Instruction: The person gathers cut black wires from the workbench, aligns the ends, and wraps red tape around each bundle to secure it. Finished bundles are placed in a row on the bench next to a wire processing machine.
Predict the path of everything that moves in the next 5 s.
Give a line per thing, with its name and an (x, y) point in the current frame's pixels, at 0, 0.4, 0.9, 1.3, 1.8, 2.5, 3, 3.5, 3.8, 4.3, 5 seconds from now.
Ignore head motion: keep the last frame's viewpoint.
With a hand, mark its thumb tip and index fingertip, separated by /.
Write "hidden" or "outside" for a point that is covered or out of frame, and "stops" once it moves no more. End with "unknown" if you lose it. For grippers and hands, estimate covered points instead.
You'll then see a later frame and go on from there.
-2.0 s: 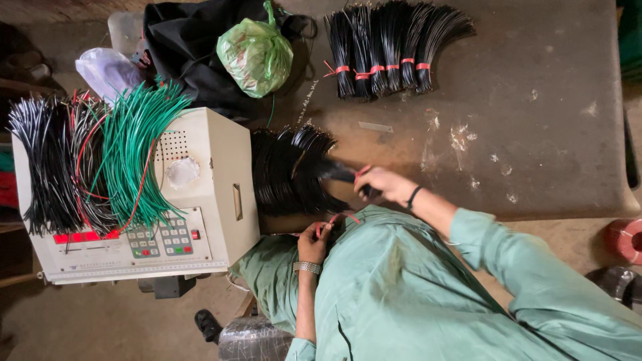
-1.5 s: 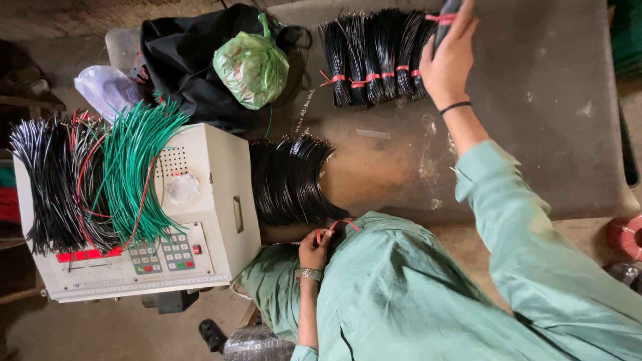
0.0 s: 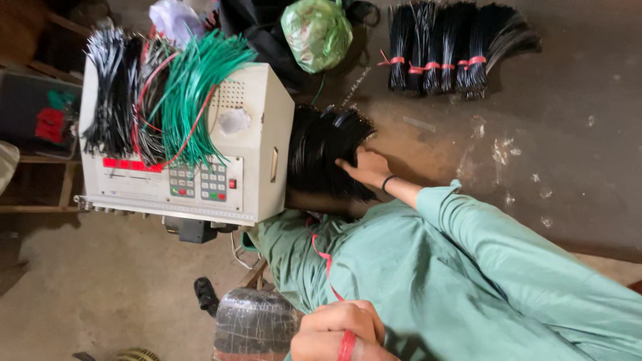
black wire bundle: (351, 148) (347, 147) (343, 144) (345, 143) (346, 145) (386, 150) (387, 150) (384, 148) (382, 149) (375, 148) (301, 197)
red tape strip: (329, 276) (313, 274) (313, 306) (311, 306) (327, 300) (329, 297) (335, 293) (335, 282) (336, 275) (327, 281) (308, 290)
left hand: outside/(370, 354) (303, 354)/(326, 345) (279, 241)/(294, 240) (282, 240)/(295, 240) (291, 245)/(302, 246) (292, 246)/(303, 246) (292, 243)/(303, 244) (289, 237)/(301, 237) (286, 231)/(298, 231) (283, 232)/(295, 232) (287, 178)/(293, 154)
right hand: (340, 163)/(361, 155) (329, 169)/(352, 162) (325, 169)/(354, 156) (330, 168)/(355, 154) (333, 172)/(357, 156) (390, 174)/(399, 153) (399, 162)/(398, 151) (397, 165)/(398, 151) (395, 158)/(395, 149) (380, 169)/(383, 169) (340, 231)/(331, 228)

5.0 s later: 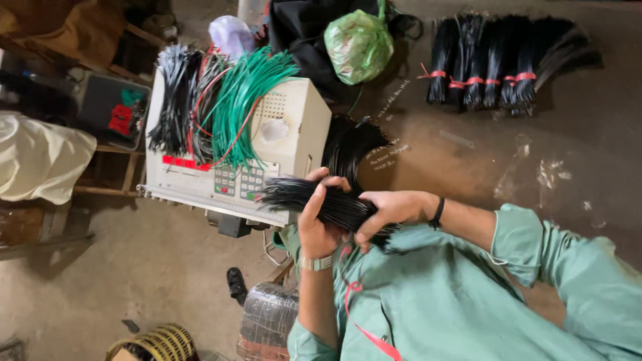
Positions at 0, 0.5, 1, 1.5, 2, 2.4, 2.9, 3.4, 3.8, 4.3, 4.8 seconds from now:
black wire bundle: (329, 206) (238, 207) (221, 149) (225, 167) (221, 194) (226, 201) (212, 212) (180, 185) (205, 151) (208, 159) (214, 150)
left hand: (318, 188)/(325, 166) (246, 172)/(245, 185) (225, 135)/(197, 121) (236, 153)/(226, 127) (202, 171)/(221, 164) (219, 188)/(220, 171) (198, 181)/(213, 195) (189, 155)/(182, 152) (208, 135)/(169, 127) (205, 154)/(174, 140) (221, 161)/(196, 151)
right hand: (362, 241)/(354, 236) (300, 221)/(285, 200) (259, 144)/(245, 124) (264, 167)/(249, 146) (282, 206)/(265, 188) (287, 206)/(269, 183) (275, 212)/(270, 194) (238, 181)/(226, 148) (245, 155)/(231, 130) (247, 158)/(241, 142) (244, 148)/(244, 135)

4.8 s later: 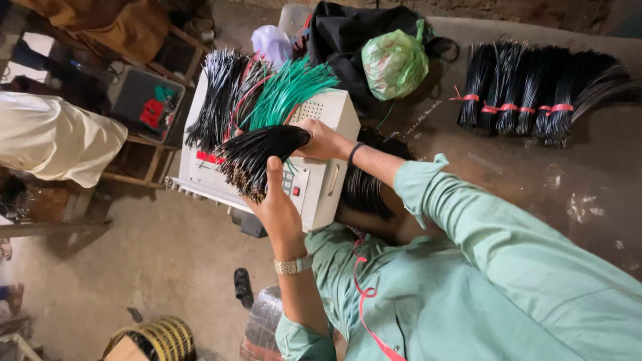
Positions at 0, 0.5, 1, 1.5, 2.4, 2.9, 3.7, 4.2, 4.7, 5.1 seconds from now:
black wire bundle: (261, 150) (251, 153) (260, 156) (303, 274) (306, 278) (301, 253) (396, 223) (430, 181) stops
red tape strip: (365, 296) (365, 296) (365, 296) (365, 296) (391, 231) (355, 280) (398, 237) (429, 217) (453, 202) (449, 210)
left hand: (273, 161)/(248, 149) (259, 170)/(242, 155) (261, 177)/(244, 165) (235, 266)/(220, 254) (337, 290)/(339, 278) (320, 258)/(317, 251) (425, 242)/(415, 245) (463, 193)/(451, 210) (459, 206)/(452, 207) (455, 206)/(450, 208)
right hand: (286, 151)/(287, 139) (285, 149)/(283, 137) (289, 154)/(286, 142) (290, 231)/(286, 224) (412, 228)/(405, 229) (430, 303)/(416, 317) (415, 240)/(403, 245) (460, 220)/(460, 203) (460, 200)/(456, 197) (462, 217)/(465, 214)

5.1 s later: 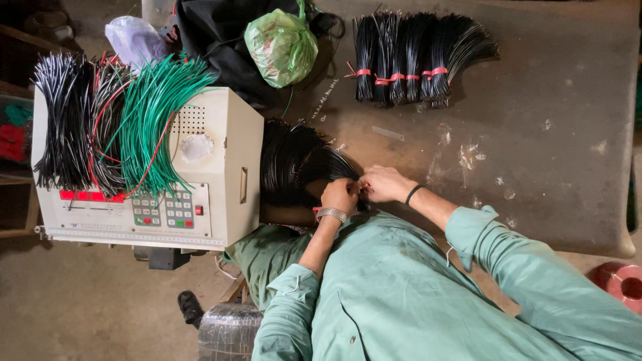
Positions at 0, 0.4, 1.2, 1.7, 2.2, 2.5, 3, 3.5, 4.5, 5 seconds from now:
black wire bundle: (333, 165) (337, 167) (331, 166) (330, 168) (312, 164) (309, 164) (310, 165) (310, 167) (318, 141) (322, 155)
red tape strip: (355, 188) (356, 186) (350, 189) (360, 192) (338, 175) (342, 179) (342, 183) (345, 183) (323, 226) (332, 177)
left hand: (358, 183)/(355, 186) (352, 181)/(349, 185) (342, 188)/(344, 183) (349, 188)/(356, 186) (345, 177)/(340, 176) (343, 183)/(335, 178) (347, 185)/(349, 182) (339, 179)/(339, 183) (352, 183)/(349, 180) (320, 190)/(326, 194)
right hand: (366, 192)/(368, 188) (373, 190)/(375, 188) (374, 186)/(367, 185) (372, 194)/(373, 200) (347, 184)/(337, 172) (345, 182)/(333, 170) (340, 186)/(342, 180) (331, 176)/(335, 170) (315, 165)/(315, 158) (334, 175)/(345, 172)

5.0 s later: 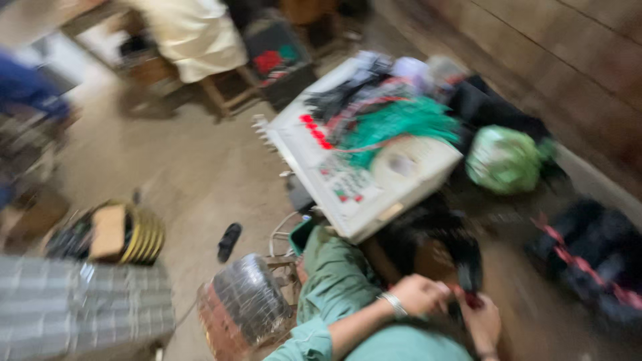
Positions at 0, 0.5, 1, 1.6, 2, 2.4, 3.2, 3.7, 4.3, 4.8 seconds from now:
black wire bundle: (466, 269) (489, 287) (485, 293) (485, 293) (485, 293) (485, 293) outside outside outside outside
black wire bundle: (416, 233) (416, 233) (416, 233) (416, 233) (416, 233) (416, 233) (416, 233) (416, 233) (416, 233) (422, 247)
red tape strip: (453, 291) (428, 307) (426, 315) (424, 318) (429, 321) (416, 315) (402, 307) (403, 300) (372, 319) outside
small metal cutter blade: (540, 314) (540, 314) (528, 313) (448, 330) (460, 321) (509, 335) (523, 346) stops
left hand: (441, 290)/(440, 297) (402, 288)/(402, 301) (407, 304)/(399, 311) (416, 317)/(420, 322) (417, 326)/(413, 331) (419, 311)/(413, 322) (418, 320)/(410, 326) (416, 306)/(409, 319) outside outside
right hand: (456, 291)/(464, 298) (477, 313)/(486, 312) (536, 320)/(548, 323) (460, 342)/(457, 341) (482, 333)/(476, 331) (516, 344)/(540, 341) outside (598, 334)/outside (473, 316)/(485, 304) (416, 262)/(425, 266)

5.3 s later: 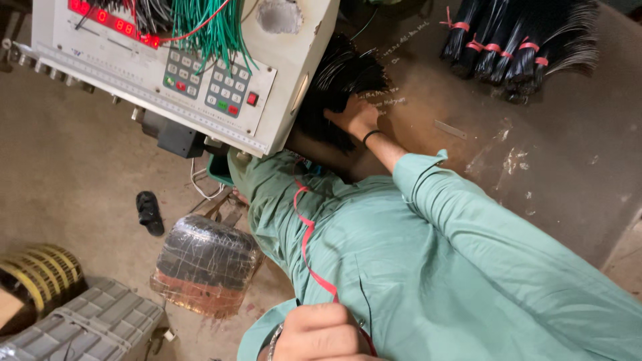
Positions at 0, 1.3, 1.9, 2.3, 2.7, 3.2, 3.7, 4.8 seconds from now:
black wire bundle: (339, 90) (346, 89) (349, 94) (349, 91) (379, 105) (392, 106) (390, 113) (279, 136)
red tape strip: (309, 259) (336, 250) stops
left hand: outside/(382, 352) (266, 201)/(285, 201) (272, 203)/(291, 204) (276, 203)/(294, 203) (282, 196)/(299, 194) (289, 192)/(303, 193) (286, 194)/(301, 194) (337, 82)/(312, 109)
right hand: (324, 112)/(351, 105) (332, 113)/(362, 112) (330, 118)/(363, 109) (334, 120)/(363, 110) (378, 140)/(390, 127) (405, 120)/(411, 101) (391, 132)/(396, 126) (359, 208)/(345, 191)

